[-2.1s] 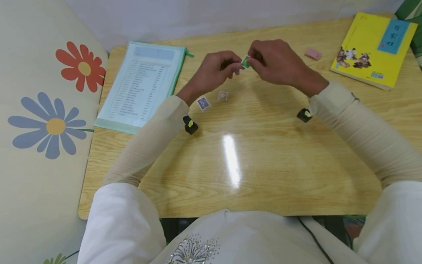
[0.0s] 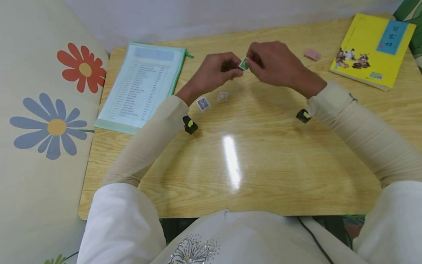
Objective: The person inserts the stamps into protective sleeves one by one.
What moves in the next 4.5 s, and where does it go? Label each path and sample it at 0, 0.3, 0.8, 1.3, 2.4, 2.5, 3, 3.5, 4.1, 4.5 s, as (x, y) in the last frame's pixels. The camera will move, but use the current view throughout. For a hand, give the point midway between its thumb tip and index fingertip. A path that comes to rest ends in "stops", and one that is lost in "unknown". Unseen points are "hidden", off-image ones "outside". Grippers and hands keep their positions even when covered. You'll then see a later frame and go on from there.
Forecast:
green stamp: (245, 65) (244, 65) (244, 66) (245, 67) (243, 63) (243, 62) (244, 60) (243, 60) (243, 58) (242, 56)
clear plastic stamp sleeve: (241, 69) (241, 69) (241, 71) (242, 71) (240, 66) (239, 65) (240, 65) (240, 65) (239, 63) (239, 59)
left hand: (229, 72) (229, 72) (229, 74) (229, 72) (228, 67) (227, 66) (226, 66) (226, 66) (225, 64) (225, 63)

